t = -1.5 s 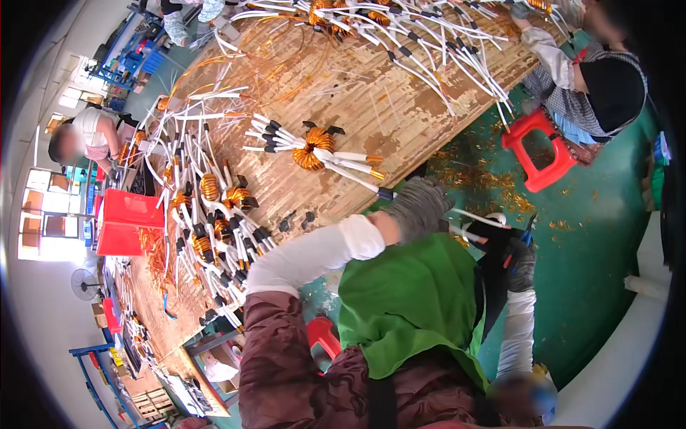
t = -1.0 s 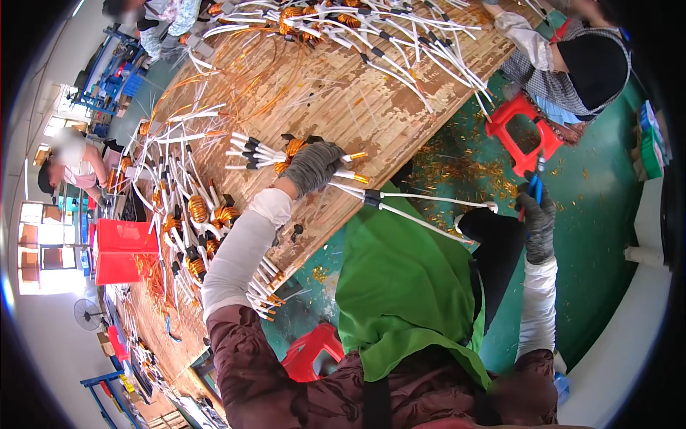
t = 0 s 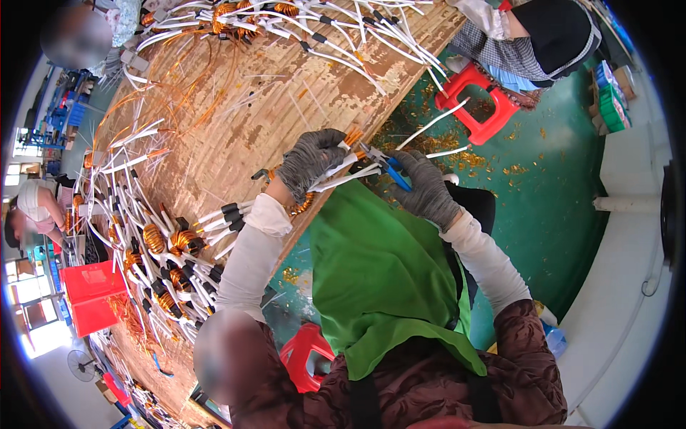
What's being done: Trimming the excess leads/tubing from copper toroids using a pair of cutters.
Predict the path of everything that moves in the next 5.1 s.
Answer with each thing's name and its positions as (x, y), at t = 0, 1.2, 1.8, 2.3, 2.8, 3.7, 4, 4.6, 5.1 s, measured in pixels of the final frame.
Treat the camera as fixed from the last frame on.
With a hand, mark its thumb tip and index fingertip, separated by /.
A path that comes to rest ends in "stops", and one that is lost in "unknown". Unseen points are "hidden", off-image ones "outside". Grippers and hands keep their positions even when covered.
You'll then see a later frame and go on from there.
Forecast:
copper toroid with white-sleeved leads: (295, 196) (290, 188) (289, 182) (297, 197) (294, 206) (294, 193) (289, 183) (301, 200) (300, 195)
blue-handled cutters: (389, 169) (366, 193) (382, 198) (392, 185) (386, 175) (375, 188) (383, 192) (397, 173) (385, 169)
left hand: (348, 152)/(347, 142) (348, 159)/(348, 148) (375, 179)/(354, 163) (359, 167)/(350, 148) (344, 157)/(351, 158) (361, 164)/(351, 147) (375, 174)/(356, 156) (348, 156)/(353, 148) (346, 156)/(354, 146)
right hand: (398, 184)/(395, 157) (372, 197)/(352, 188) (385, 211)/(374, 194) (389, 211)/(385, 186) (395, 183)/(391, 148) (381, 201)/(368, 189) (387, 206)/(375, 192) (407, 192)/(405, 155) (397, 181)/(390, 144)

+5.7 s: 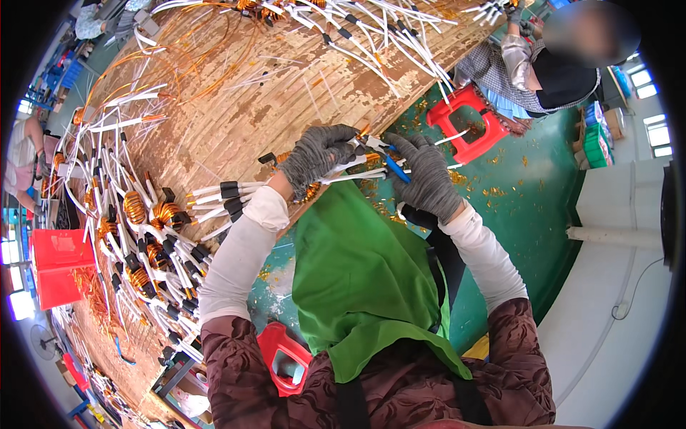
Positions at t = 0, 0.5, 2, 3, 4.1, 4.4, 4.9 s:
copper toroid with white-sleeved leads: (300, 180) (299, 181) (287, 165) (286, 168) (292, 163) stops
blue-handled cutters: (390, 162) (384, 162) (421, 166) (379, 161) (448, 180) (378, 170) (383, 137)
left hand: (352, 148)/(361, 137) (352, 148)/(358, 134) (373, 157)/(351, 144) (357, 154)/(353, 144) (371, 164)/(360, 147) (351, 150)/(350, 139) (361, 153)/(358, 149)
right hand: (397, 175)/(395, 138) (391, 178)/(387, 143) (414, 179)/(410, 160) (395, 176)/(391, 139) (443, 181)/(437, 164) (380, 164)/(368, 157) (377, 146)/(377, 140)

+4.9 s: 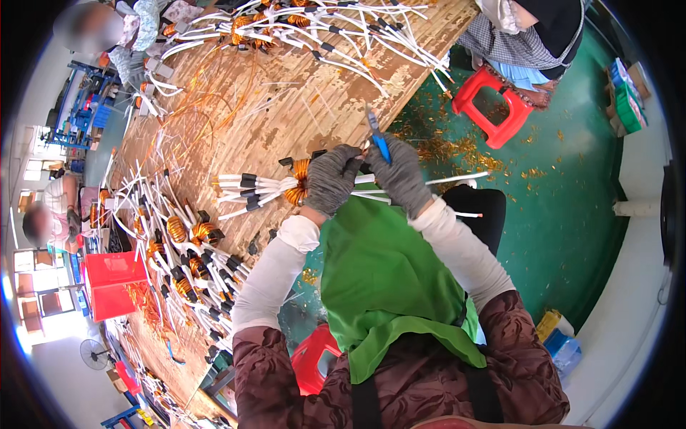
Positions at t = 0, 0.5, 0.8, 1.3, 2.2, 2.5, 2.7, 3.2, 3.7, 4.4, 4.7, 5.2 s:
copper toroid with white-sleeved leads: (303, 180) (303, 182) (304, 183) (290, 183) (301, 190) (302, 193) (303, 194) (305, 197) (308, 197) (307, 195) (299, 190) (307, 199)
blue-handled cutters: (378, 139) (467, 164) (482, 196) (443, 221) (383, 168) (376, 156) (377, 154) (371, 148) (367, 152) (363, 165) (372, 165) (380, 159)
left hand: (361, 159)/(359, 155) (317, 213)/(310, 161) (310, 200)/(303, 164) (266, 176)/(261, 169) (337, 146)/(338, 140) (339, 146)/(341, 140) (340, 147)/(343, 141) (343, 151)/(349, 142) (344, 145)/(346, 140) (339, 148)/(343, 139) (346, 147)/(349, 139) (343, 146)/(350, 145)
right hand: (374, 150)/(374, 143) (465, 178)/(454, 150) (481, 207)/(473, 185) (444, 230)/(434, 215) (393, 183)/(387, 152) (386, 169)/(380, 140) (391, 166)/(377, 136) (379, 161)/(369, 127) (378, 163)/(373, 135) (363, 183)/(358, 167) (370, 179)/(371, 158) (386, 168)/(374, 137)

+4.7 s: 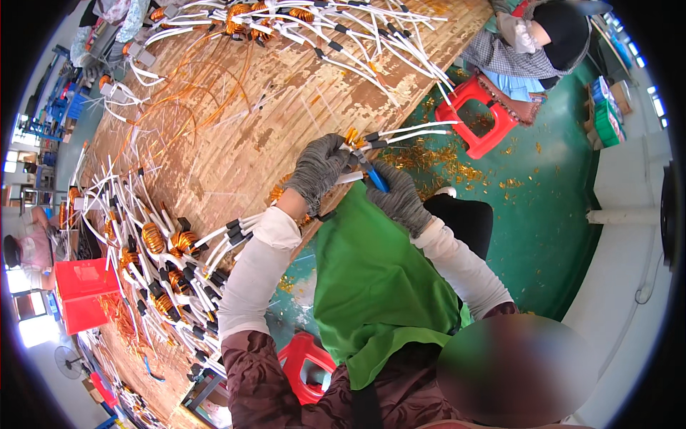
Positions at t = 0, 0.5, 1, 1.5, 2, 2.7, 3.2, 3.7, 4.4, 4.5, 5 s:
copper toroid with white-sleeved leads: (295, 197) (305, 209) (307, 211) (304, 210) (296, 195) (307, 206) stops
blue-handled cutters: (373, 174) (385, 169) (388, 156) (376, 182) (443, 158) (409, 140) (371, 126) (390, 143) (389, 178) (391, 172) (391, 161)
left hand: (349, 154)/(351, 145) (350, 153)/(355, 153) (350, 157)/(354, 163) (359, 156)/(351, 151) (375, 162)/(353, 154) (347, 149)/(348, 140) (351, 153)/(349, 143) (350, 155)/(353, 143) (354, 157)/(353, 145) stops
right hand: (371, 189)/(371, 167) (389, 179)/(380, 146) (395, 159)/(377, 130) (373, 195)/(367, 176) (430, 166)/(428, 152) (401, 170)/(398, 137) (358, 143)/(359, 120) (382, 139)/(380, 131) (396, 191)/(397, 155) (399, 189)/(401, 154) (402, 180)/(405, 142)

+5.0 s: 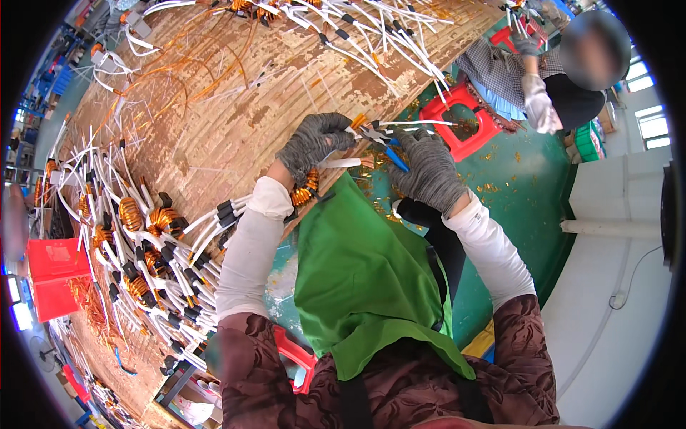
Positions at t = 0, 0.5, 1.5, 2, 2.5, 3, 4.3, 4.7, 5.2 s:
copper toroid with white-sleeved leads: (303, 187) (305, 186) (301, 188) (292, 183) (287, 168) (298, 183) stops
blue-handled cutters: (388, 149) (392, 144) (369, 160) (380, 169) (428, 170) (410, 165) (389, 172) (395, 170) (384, 159)
left hand: (356, 140)/(352, 128) (353, 140)/(357, 130) (346, 133)/(347, 124) (369, 154)/(349, 143) (381, 150)/(351, 146) (348, 145)/(349, 131) stops
right hand: (397, 168)/(403, 131) (402, 160)/(393, 123) (372, 172)/(358, 167) (380, 182)/(368, 170) (426, 166)/(420, 160) (409, 188)/(415, 153) (396, 179)/(394, 147) (401, 183)/(404, 151) (389, 175)/(399, 139)

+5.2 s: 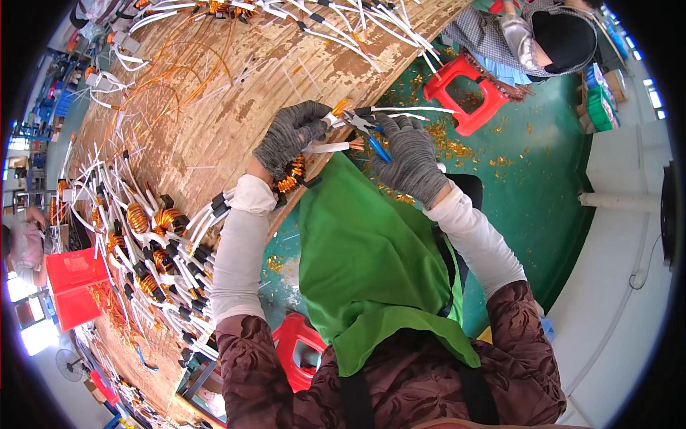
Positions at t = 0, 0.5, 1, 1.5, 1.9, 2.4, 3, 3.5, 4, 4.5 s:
copper toroid with white-sleeved leads: (288, 175) (291, 174) (289, 178) (284, 174) (277, 161) (274, 161) (270, 159) (286, 169) (280, 157) (276, 164)
blue-handled cutters: (372, 137) (360, 131) (362, 137) (365, 135) (373, 147) (426, 127) (403, 172) (391, 199) (402, 205) (404, 210)
left hand: (329, 124)/(332, 116) (329, 124)/(333, 115) (330, 121)/(332, 118) (331, 122)/(333, 116) (360, 137)/(338, 130) (370, 146)/(340, 132) (341, 127)/(333, 110) (332, 128)/(320, 125) (340, 114)/(328, 113) (353, 132)/(346, 116)
right hand: (379, 154)/(385, 116) (371, 144)/(380, 101) (363, 151)/(363, 140) (366, 149)/(359, 135) (374, 163)/(362, 150) (426, 131)/(418, 120) (405, 190)/(395, 170) (386, 208)/(384, 196) (395, 206)/(394, 202) (400, 209)/(399, 204)

